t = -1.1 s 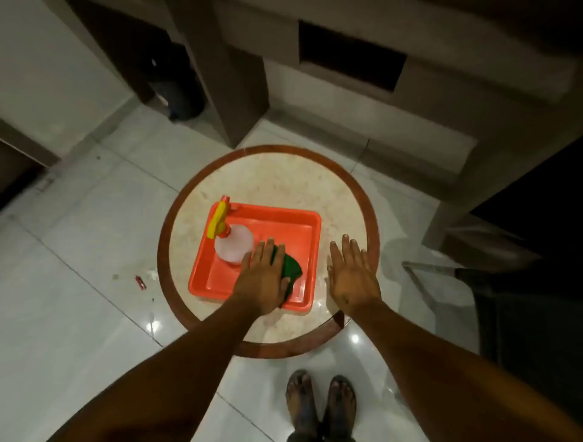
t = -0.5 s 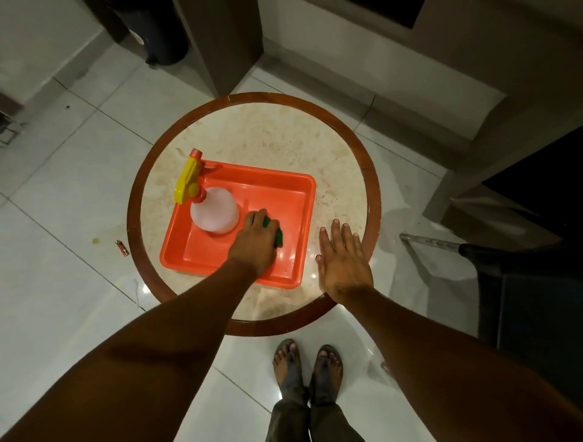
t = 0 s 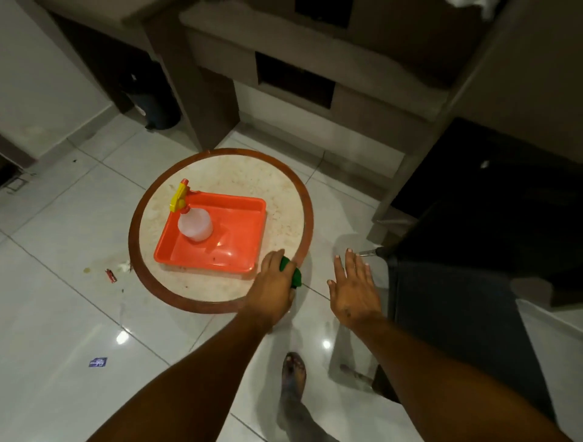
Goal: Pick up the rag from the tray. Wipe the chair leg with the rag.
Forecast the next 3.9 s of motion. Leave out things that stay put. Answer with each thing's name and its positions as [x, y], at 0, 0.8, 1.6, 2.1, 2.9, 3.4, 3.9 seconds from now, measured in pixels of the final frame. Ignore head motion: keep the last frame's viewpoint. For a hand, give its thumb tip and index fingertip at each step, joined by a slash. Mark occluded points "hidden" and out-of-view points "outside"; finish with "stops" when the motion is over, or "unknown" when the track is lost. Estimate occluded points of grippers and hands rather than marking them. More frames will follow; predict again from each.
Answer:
green rag: [291, 272] [337, 382] [355, 364] [357, 372] [353, 371] [354, 372] [368, 372]
left hand: [290, 289]/[293, 265] [339, 381]/[333, 365] [352, 350]/[359, 364] [363, 367]/[361, 373] [350, 365]/[351, 366] [357, 360]/[352, 369] [362, 364]/[358, 366]
right hand: [330, 277]/[340, 253] [390, 355]/[397, 330] stops

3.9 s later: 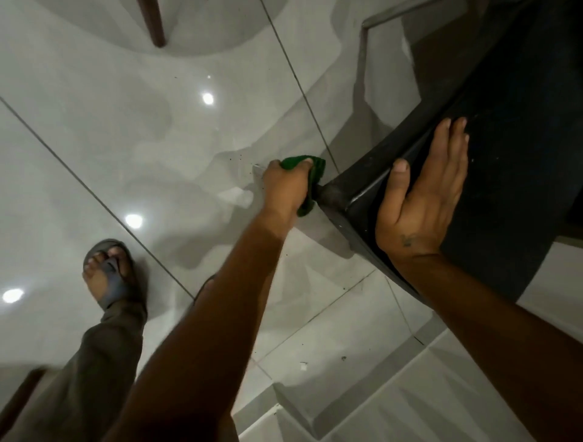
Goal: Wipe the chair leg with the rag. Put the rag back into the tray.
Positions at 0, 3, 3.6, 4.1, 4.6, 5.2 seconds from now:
green rag: [306, 179] outside [405, 10] outside outside outside
left hand: [307, 161]/[296, 164] outside outside/[403, 11] outside outside outside
right hand: [404, 160]/[449, 128] outside outside outside [509, 4]/outside outside

